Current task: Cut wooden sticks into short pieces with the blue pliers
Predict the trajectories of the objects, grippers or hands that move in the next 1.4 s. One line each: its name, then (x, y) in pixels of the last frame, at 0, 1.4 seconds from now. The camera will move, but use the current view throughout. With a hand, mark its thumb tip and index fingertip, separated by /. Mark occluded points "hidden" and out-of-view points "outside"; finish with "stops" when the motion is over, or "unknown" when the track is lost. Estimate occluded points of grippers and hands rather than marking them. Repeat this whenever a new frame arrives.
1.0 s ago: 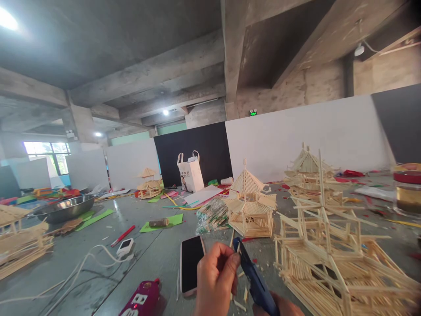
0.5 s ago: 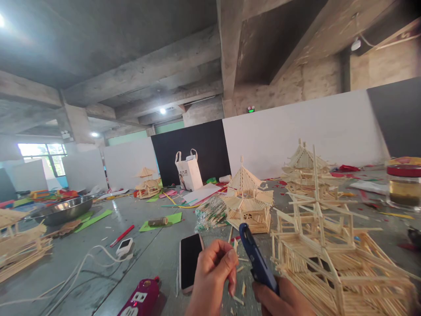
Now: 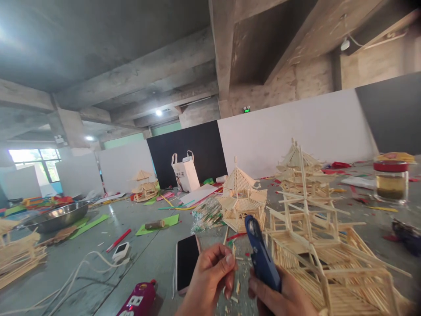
blue pliers: (266, 267) (279, 266)
short wooden stick: (234, 251) (247, 261)
left hand: (235, 253)/(233, 266) (251, 265)/(241, 272)
right hand: (251, 272)/(252, 277) (257, 268)/(258, 264)

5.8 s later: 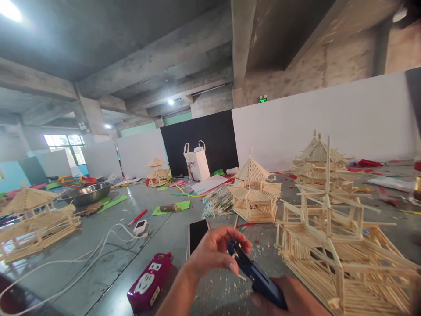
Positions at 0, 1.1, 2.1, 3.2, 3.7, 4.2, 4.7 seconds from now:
blue pliers: hidden (286, 307) hidden (286, 299) (290, 293) (291, 297) (291, 297)
left hand: (238, 274)/(245, 242) (231, 226)/(235, 226) (240, 237)/(243, 235) (247, 240)/(246, 237) (241, 229)/(240, 227) (260, 278)/(254, 253) (250, 287)/(251, 240)

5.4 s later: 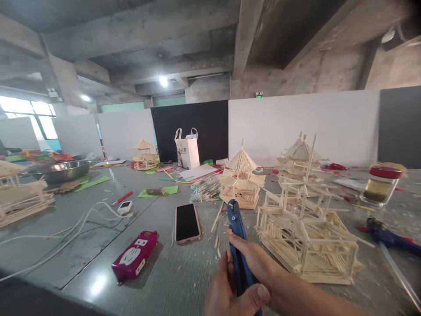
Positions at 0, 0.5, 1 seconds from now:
blue pliers: (242, 259) (223, 265) (234, 268)
left hand: (268, 293)/(248, 258) (249, 276)/(245, 301) (245, 291)/(247, 312)
right hand: (231, 232)/(229, 260) (214, 263)/(221, 290) (220, 263)/(229, 296)

